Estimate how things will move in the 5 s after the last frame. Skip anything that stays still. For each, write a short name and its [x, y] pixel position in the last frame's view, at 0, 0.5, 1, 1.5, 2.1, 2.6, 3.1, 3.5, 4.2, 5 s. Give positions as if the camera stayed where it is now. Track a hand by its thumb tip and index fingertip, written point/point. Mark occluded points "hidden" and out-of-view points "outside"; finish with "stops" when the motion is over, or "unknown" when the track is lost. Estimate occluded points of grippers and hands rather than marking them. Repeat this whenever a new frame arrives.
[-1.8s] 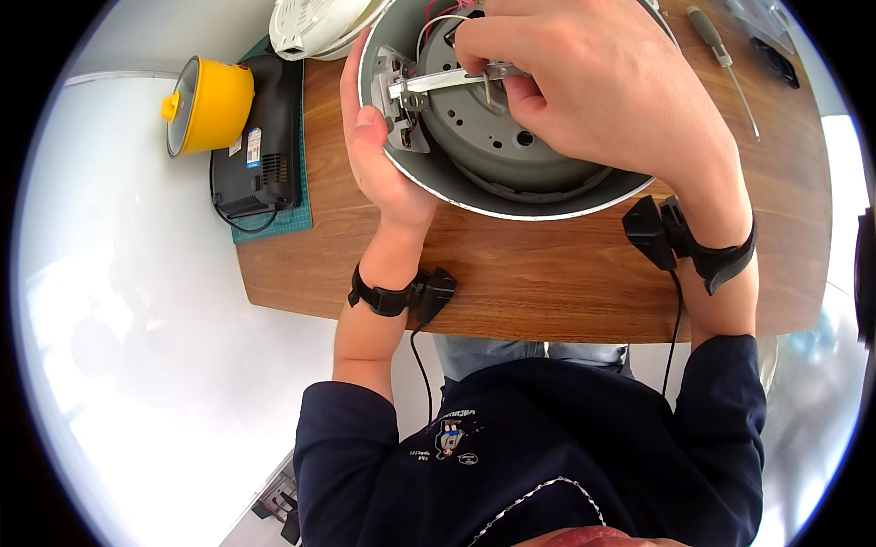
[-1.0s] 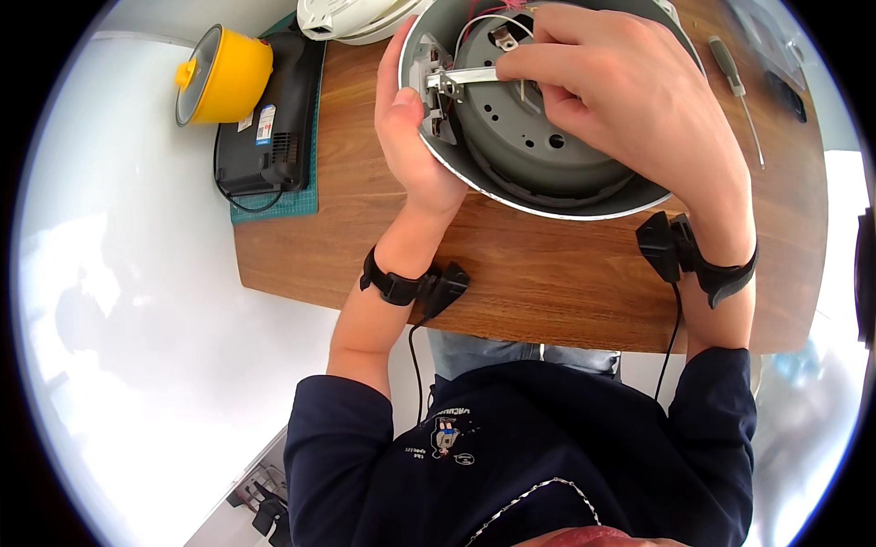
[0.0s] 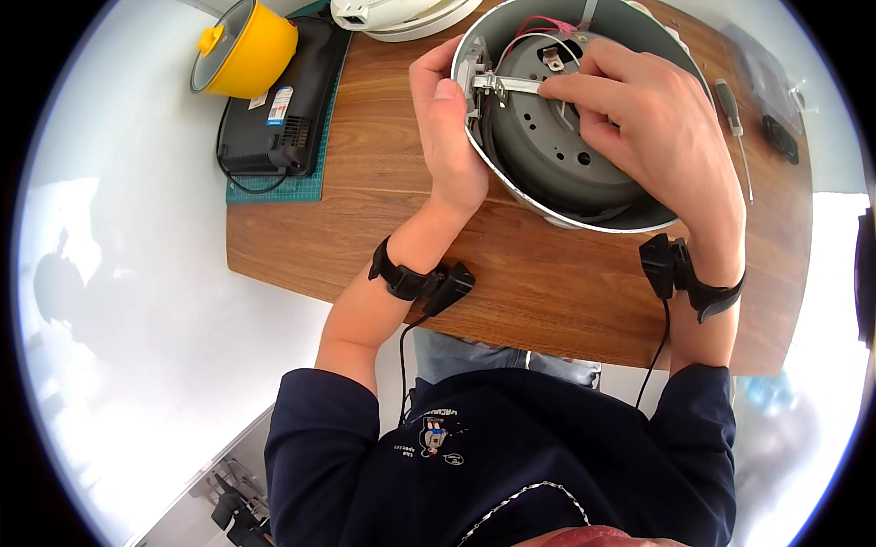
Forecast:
rice cooker body: [578, 107] [581, 111] [584, 110] stops
left hand: [446, 82]/[463, 44] [448, 78]/[473, 42] [428, 78]/[476, 40] [436, 77]/[466, 52] [441, 75]/[466, 56] [442, 97]/[461, 34] [443, 111]/[462, 44] [432, 111]/[457, 55] [422, 117]/[447, 39] [424, 104]/[448, 36]
right hand: [592, 101]/[558, 85] [604, 103]/[564, 84] [615, 107]/[571, 86] [608, 100]/[571, 83] [606, 98]/[565, 84] [609, 101]/[568, 84] [605, 106]/[567, 89] [593, 104]/[559, 89] stops

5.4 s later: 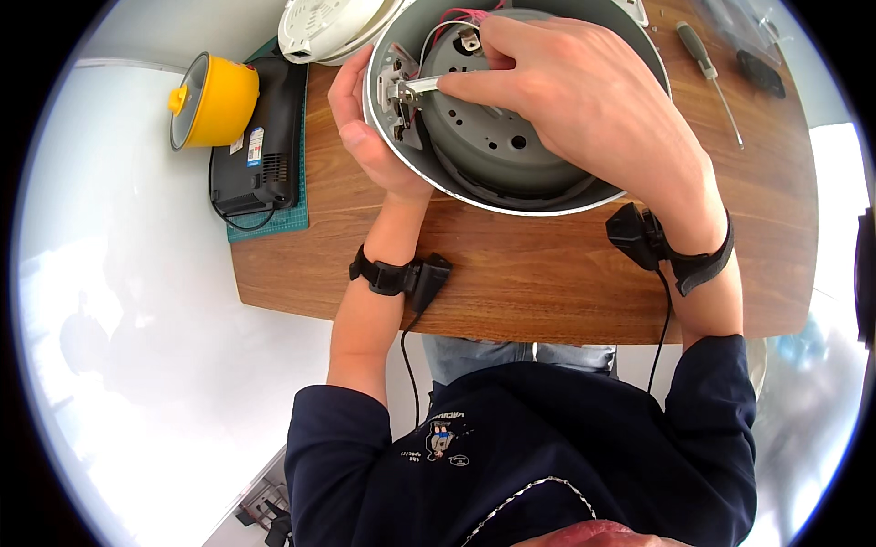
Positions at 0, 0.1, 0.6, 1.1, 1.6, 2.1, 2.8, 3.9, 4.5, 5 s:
rice cooker body: [517, 92] [518, 93] [510, 92] [511, 92] [504, 90] [506, 92] [507, 100] [505, 105] [496, 100] [496, 111]
white and gray control panel: hidden hidden [358, 95] [343, 96] [356, 102] [362, 112] [362, 124] [360, 127] [365, 120] [429, 114]
left hand: [341, 125]/[368, 52] [341, 127]/[366, 51] [345, 149]/[350, 58] [277, 127]/[341, 51] [306, 153]/[336, 58] [382, 149]/[349, 63] [410, 116]/[341, 58] [408, 114]/[348, 57] [399, 107]/[358, 62] [448, 108]/[402, 53]
right hand: [514, 94]/[491, 83] [513, 95]/[493, 83] [505, 89]/[449, 91] [509, 93]/[452, 90] [510, 81]/[455, 74] [509, 86]/[457, 77] [504, 96]/[487, 80] [502, 96]/[498, 85] [493, 95]/[456, 76] [545, 76]/[488, 65]

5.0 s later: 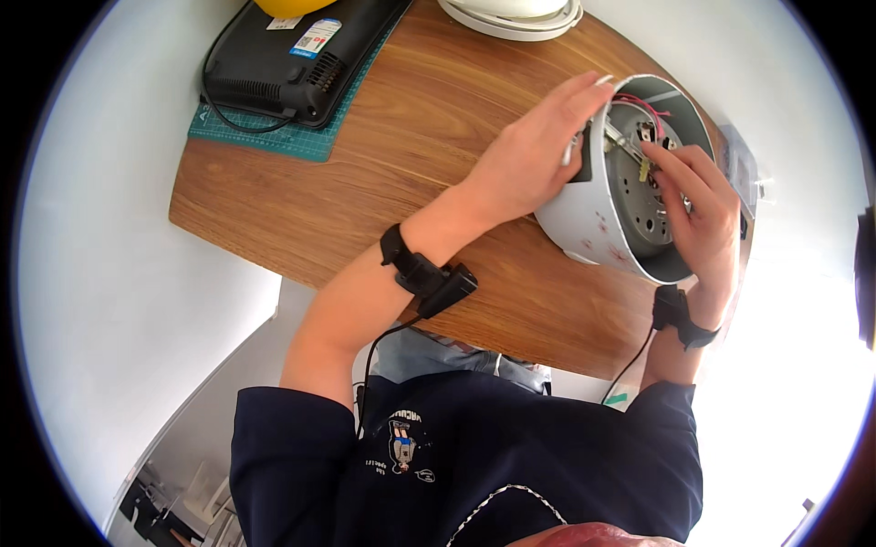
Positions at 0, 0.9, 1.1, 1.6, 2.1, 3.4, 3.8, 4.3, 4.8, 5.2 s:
rice cooker body: [630, 178] [650, 193] [652, 190] [694, 153] [620, 114] [554, 128] stops
white and gray control panel: [575, 139] [607, 145] [604, 120] [562, 76] [509, 32] hidden hidden hidden hidden hidden
left hand: [581, 142]/[608, 90] [599, 167]/[622, 110] [596, 163]/[617, 109] [647, 11]/outside [540, 50]/outside [490, 88]/[463, 29] stops
right hand: [667, 177]/[649, 148] [757, 198]/[740, 171] [739, 216]/[708, 187] [810, 145]/[776, 104] [728, 136]/[694, 107] [671, 208]/[677, 189] [699, 189]/[698, 183] [690, 160]/[690, 155] [704, 151]/[705, 148] [715, 157]/[716, 152]

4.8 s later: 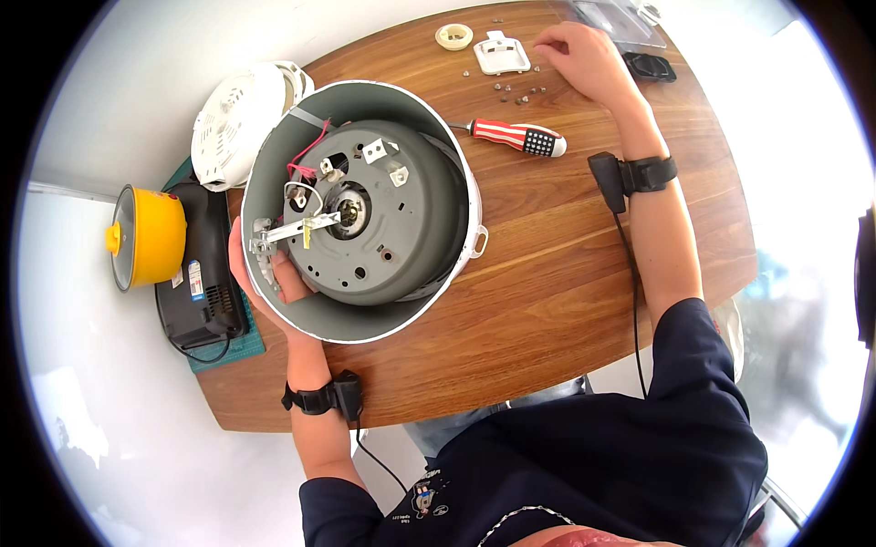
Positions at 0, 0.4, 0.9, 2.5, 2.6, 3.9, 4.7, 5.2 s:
rice cooker body: [360, 211] [361, 210] [363, 209] [364, 194] stops
left hand: [275, 245]/[236, 223] [276, 245]/[236, 223] [278, 245]/[239, 221] [285, 239]/[245, 209] stops
right hand: [540, 49]/[541, 43] [559, 39]/[559, 32] [550, 41]/[550, 34] [442, 97]/[440, 89] [441, 96]/[438, 90] [421, 107]/[429, 109] [416, 107]/[420, 105] [416, 106]/[423, 104]

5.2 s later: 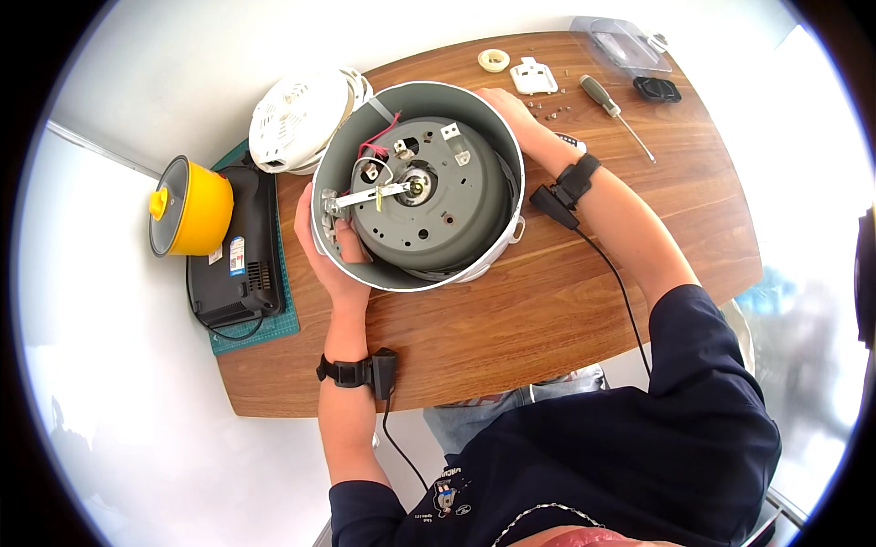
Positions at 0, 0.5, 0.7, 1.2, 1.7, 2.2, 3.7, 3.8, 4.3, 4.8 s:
American flag handle screwdriver: [569, 142] [569, 142] [569, 142] [569, 142] [569, 142] [569, 142] [538, 142] [537, 145] [551, 115] [524, 142]
right hand: [459, 119]/[464, 118] [460, 117]/[465, 115] [465, 114]/[464, 111] [475, 116]/[467, 105] [462, 116]/[464, 113] [463, 116]/[465, 112] [525, 143]/[530, 121] [529, 153]/[533, 130] [543, 125]/[544, 108] [538, 152]/[523, 117]

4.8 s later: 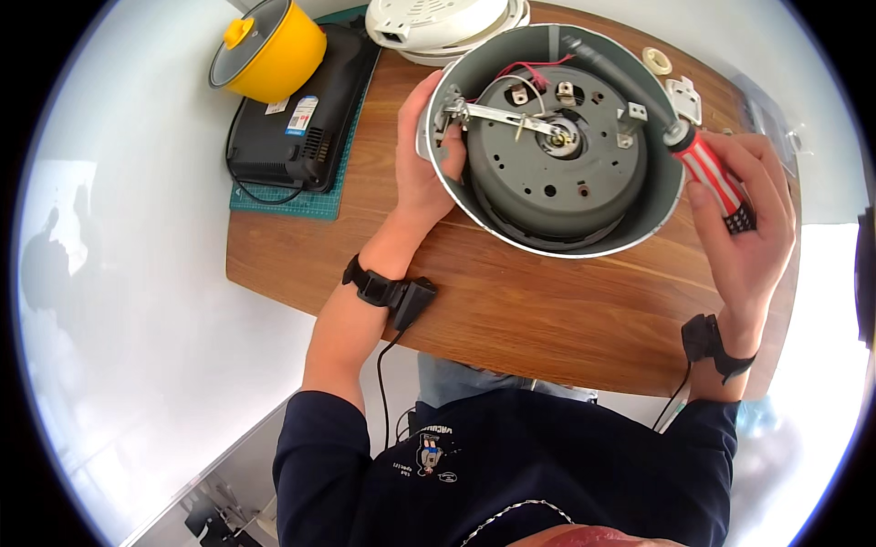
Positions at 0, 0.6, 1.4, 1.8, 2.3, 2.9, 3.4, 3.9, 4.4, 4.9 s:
white and gray control panel: [423, 134] [425, 131] [434, 129] [433, 129] [432, 127] [432, 123] stops
American flag handle screwdriver: [705, 170] [571, 184] [555, 169] [549, 165] [543, 165] [539, 164] [546, 162] [562, 174] [576, 179] [577, 181]
left hand: [458, 128]/[436, 78] [457, 125]/[435, 78] [458, 136]/[441, 78] [464, 133]/[440, 79] [459, 135]/[438, 77] [454, 130]/[442, 73] [484, 134]/[434, 71] [481, 136]/[436, 73] [465, 131]/[435, 72] [462, 125]/[443, 73]
right hand: [693, 180]/[701, 141] [607, 204]/[588, 165] [602, 197]/[582, 155] [599, 194]/[580, 152] [596, 197]/[574, 149] [596, 199]/[572, 149] [588, 203]/[570, 146] [596, 211]/[584, 162] [607, 229]/[611, 166] [609, 233]/[616, 177]

